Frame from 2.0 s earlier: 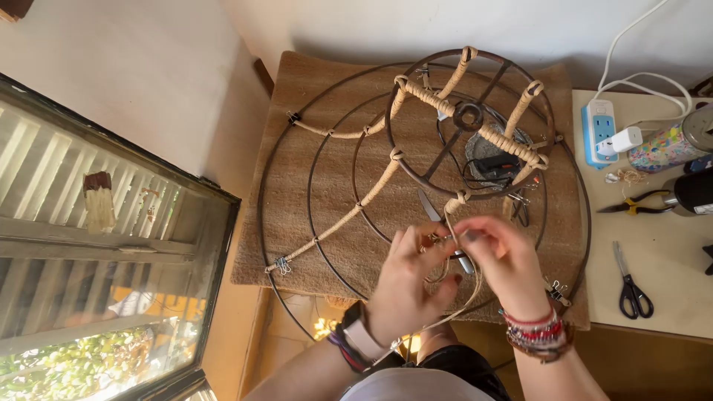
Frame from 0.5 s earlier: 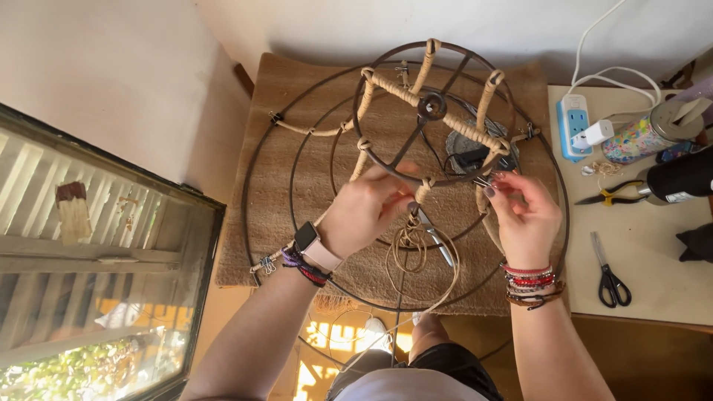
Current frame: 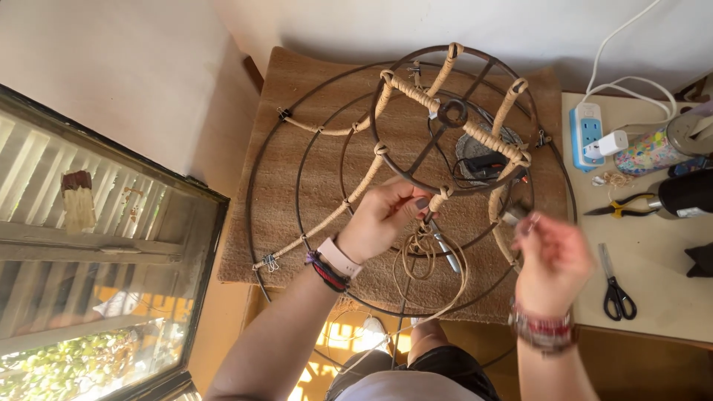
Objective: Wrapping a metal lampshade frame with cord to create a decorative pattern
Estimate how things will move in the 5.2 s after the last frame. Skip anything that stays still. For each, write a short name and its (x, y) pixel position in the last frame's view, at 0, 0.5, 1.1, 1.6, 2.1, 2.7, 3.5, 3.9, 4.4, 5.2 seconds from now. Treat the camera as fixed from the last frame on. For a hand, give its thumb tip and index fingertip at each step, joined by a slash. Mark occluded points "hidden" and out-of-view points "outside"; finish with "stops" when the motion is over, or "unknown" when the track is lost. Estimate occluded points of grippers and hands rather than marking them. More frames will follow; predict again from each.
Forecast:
loose tan cord: (423, 254) (422, 254) (425, 260) (433, 250) (432, 264) (442, 263) (436, 263) (439, 259) (454, 245) (415, 249)
black binder clip: (517, 214) (433, 206) stops
left hand: (424, 202)/(430, 206) (418, 199)/(425, 215) (397, 252)/(397, 238) (350, 269)/(355, 269) (436, 345)/(438, 339) (313, 277)/(333, 291) (353, 255)/(352, 254) (377, 258)/(355, 238) (358, 269)/(346, 250) (340, 263)/(369, 266)
right hand: (525, 226)/(535, 219) (446, 212)/(452, 201) (480, 284)/(475, 273) (574, 305)/(561, 290) (481, 320)/(499, 293) (512, 271)/(499, 285) (524, 299)/(492, 285) (492, 295)/(475, 294) (535, 266)/(525, 258) (419, 292)/(406, 287)

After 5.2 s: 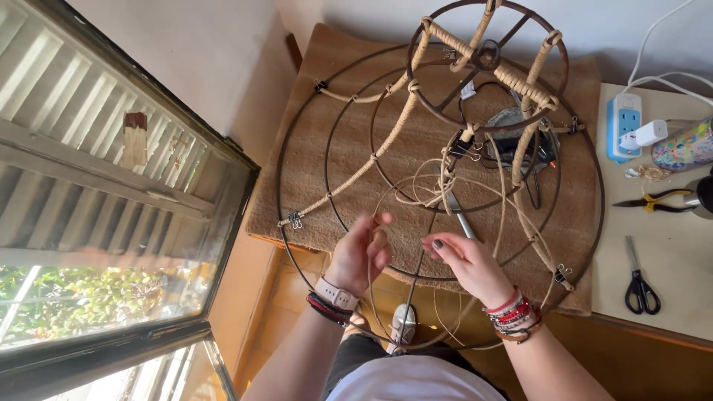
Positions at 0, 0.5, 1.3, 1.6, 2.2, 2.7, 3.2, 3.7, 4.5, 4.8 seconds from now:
loose tan cord: (437, 203) (440, 208) (442, 216) (442, 219) (444, 222) (437, 224) (445, 221) (436, 221) (440, 223) (463, 216)
left hand: (364, 210)/(391, 216) (381, 242)/(396, 248) (402, 266)/(418, 243) (390, 288)/(402, 299) (396, 252)/(414, 258) (403, 223)/(414, 243) (394, 199)/(399, 200) (398, 229)/(408, 234) (418, 289)/(425, 296) (392, 230)/(410, 242)
right hand: (437, 242)/(424, 239) (459, 314)/(468, 338) (437, 325)/(446, 344) (424, 289)/(417, 301) (431, 311)/(438, 326) (480, 317)/(452, 264) (537, 255)/(513, 242) (518, 228)/(542, 197) (431, 231)/(409, 224) (422, 322)/(432, 327)

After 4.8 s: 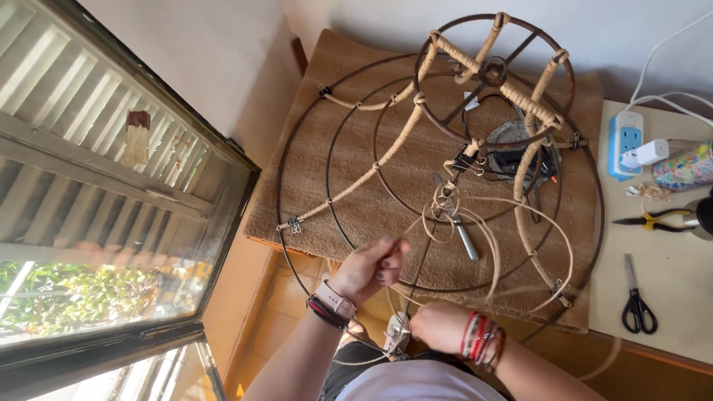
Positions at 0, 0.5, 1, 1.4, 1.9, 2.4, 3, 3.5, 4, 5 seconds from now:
loose tan cord: (462, 228) (458, 231) (447, 247) (437, 242) (443, 229) (442, 233) (444, 243) (441, 234) (445, 248) (453, 247)
left hand: (390, 239)/(408, 252) (397, 240)/(400, 253) (391, 236)/(408, 249) (408, 287)/(416, 289) (373, 257)/(384, 257) (419, 218)/(416, 231) (390, 228)/(411, 190) (386, 178)/(401, 181) (387, 221)/(401, 179) (412, 215)/(407, 184)
right hand: (418, 332)/(427, 338) (414, 326)/(423, 334) (410, 358)/(420, 361) (400, 264)/(390, 270) (426, 261)/(423, 235) (415, 279)/(415, 268) (487, 252)/(496, 232) (467, 270)/(465, 266) (482, 262)/(467, 256) (482, 276)/(477, 266)

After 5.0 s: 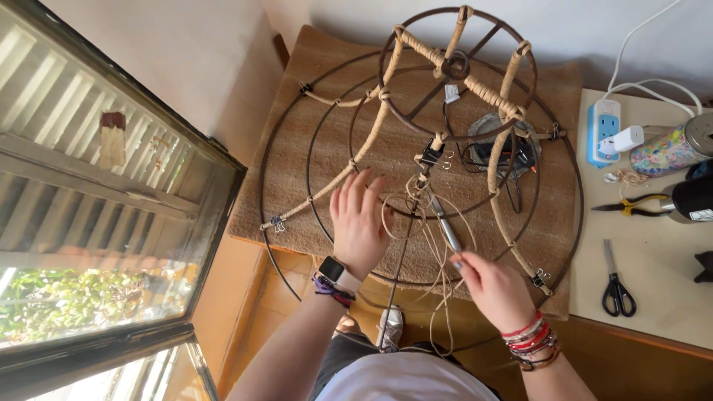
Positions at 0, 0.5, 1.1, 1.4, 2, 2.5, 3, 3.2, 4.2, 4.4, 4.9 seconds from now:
loose tan cord: (432, 239) (415, 232) (417, 247) (419, 243) (425, 240) (429, 254) (437, 247) (441, 247) (449, 230) (439, 229) (446, 223)
left hand: (389, 209)/(382, 179) (428, 256)/(447, 263) (448, 327)/(456, 321) (417, 261)/(435, 267) (437, 258)/(440, 244) (376, 212)/(381, 201) (351, 217)/(358, 211) (359, 222)/(365, 212) (370, 229)/(373, 238) (403, 296)/(401, 307) (392, 207)/(409, 220)
right hand: (460, 268)/(456, 258) (481, 337)/(485, 338) (515, 324)/(497, 321) (482, 320)/(468, 318) (458, 282)/(453, 289) (476, 252)/(466, 240) (534, 270)/(526, 282) (566, 274)/(550, 264) (420, 275)/(407, 261) (402, 244)/(389, 237) (375, 250)/(381, 258)

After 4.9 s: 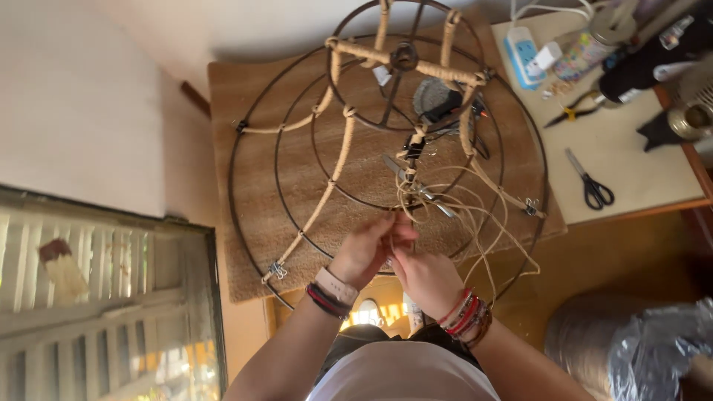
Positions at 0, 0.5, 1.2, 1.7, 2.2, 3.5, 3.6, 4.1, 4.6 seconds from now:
loose tan cord: (446, 206) (436, 205) (433, 210) (436, 217) (431, 213) (433, 210) (429, 208) (430, 212) (420, 217)
left hand: (392, 214)/(412, 219) (390, 276)/(398, 276) (373, 215)/(371, 229) (370, 216)/(383, 229) (351, 205)/(363, 212) (389, 198)/(389, 193) (338, 196)/(346, 186) (385, 212)/(383, 205) (345, 202)/(348, 190)
right hand: (392, 259)/(400, 264) (381, 247)/(373, 257) (445, 264)/(436, 256) (440, 270)/(435, 254) (473, 240)/(468, 240) (446, 226)/(441, 220) (459, 235)/(453, 228) (443, 229)/(439, 222) (458, 243)/(450, 237)

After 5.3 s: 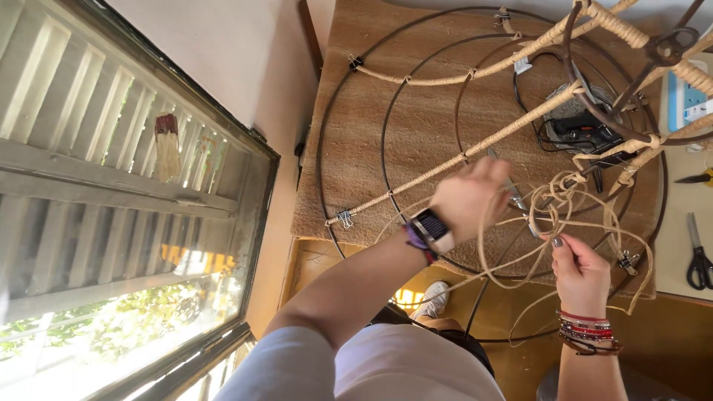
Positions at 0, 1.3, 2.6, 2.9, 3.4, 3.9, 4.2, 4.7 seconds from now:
loose tan cord: (551, 228) (570, 229) (557, 250) (554, 247) (580, 234) (578, 234) (560, 230) (571, 217)
left hand: (514, 194)/(509, 178) (502, 238)/(514, 256) (490, 277)/(520, 292) (476, 270)/(462, 261) (542, 213)/(545, 215) (537, 200)/(539, 194) (525, 216)/(527, 207) (543, 217)/(557, 240)
right hand: (559, 242)/(548, 235) (604, 286)/(621, 269) (501, 301)/(487, 290) (528, 292)/(523, 285) (542, 277)/(534, 273) (599, 189)/(605, 158) (563, 191)/(556, 195) (590, 199)/(592, 182)

